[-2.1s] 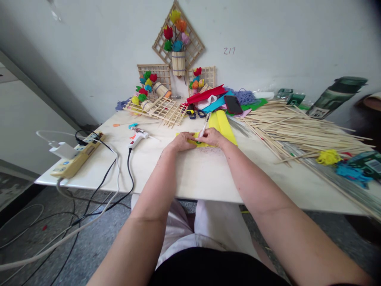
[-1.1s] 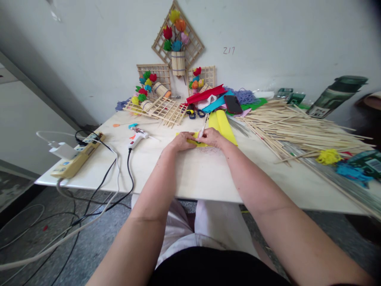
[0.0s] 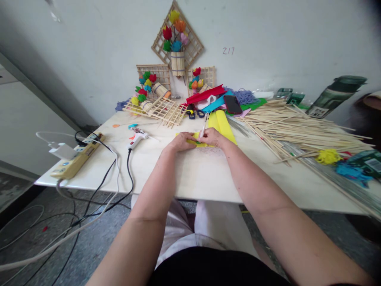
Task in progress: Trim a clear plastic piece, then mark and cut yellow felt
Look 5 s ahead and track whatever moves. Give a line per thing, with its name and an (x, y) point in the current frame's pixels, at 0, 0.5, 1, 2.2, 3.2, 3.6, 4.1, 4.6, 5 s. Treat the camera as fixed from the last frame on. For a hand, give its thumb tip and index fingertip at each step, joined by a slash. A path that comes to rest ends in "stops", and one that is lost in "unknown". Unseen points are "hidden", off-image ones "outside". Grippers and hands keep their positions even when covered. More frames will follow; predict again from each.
white marking pen: (204, 126) (204, 125) (206, 124) (219, 119) (215, 123) (213, 126) (210, 129) (217, 127) (210, 130)
small green petal template: (198, 141) (198, 141) (199, 141) (196, 140) (202, 130) (201, 133) (203, 135) (207, 129) (204, 136)
yellow felt sheet: (220, 129) (220, 129) (220, 129) (220, 129) (220, 129) (220, 129) (220, 129) (209, 139) (208, 143)
left hand: (195, 146)/(198, 141) (195, 146)/(198, 141) (195, 146)/(198, 141) (197, 141)/(193, 142) (201, 131)/(199, 133) (200, 134)/(198, 135) (201, 135)/(200, 137) (206, 142)/(200, 135) (206, 142)/(199, 134)
right hand: (198, 140)/(199, 140) (198, 140)/(198, 140) (199, 138)/(200, 139) (208, 126)/(209, 128) (208, 126)/(207, 127) unknown

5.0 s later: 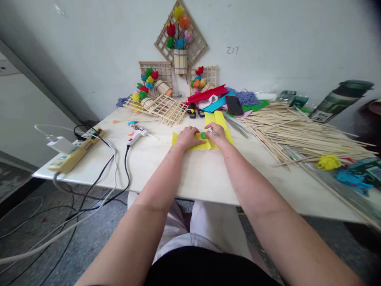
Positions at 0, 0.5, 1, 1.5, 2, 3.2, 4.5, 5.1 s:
white marking pen: (210, 130) (209, 131) (207, 132) (206, 132) (214, 128) (217, 124) (213, 122) (211, 121)
right hand: (207, 134)/(205, 129) (207, 133)/(204, 131) (206, 135)/(203, 131) (205, 134)/(203, 131) (209, 132)/(206, 127) (206, 124)/(205, 127) (203, 130)/(204, 132) (202, 130)/(204, 131)

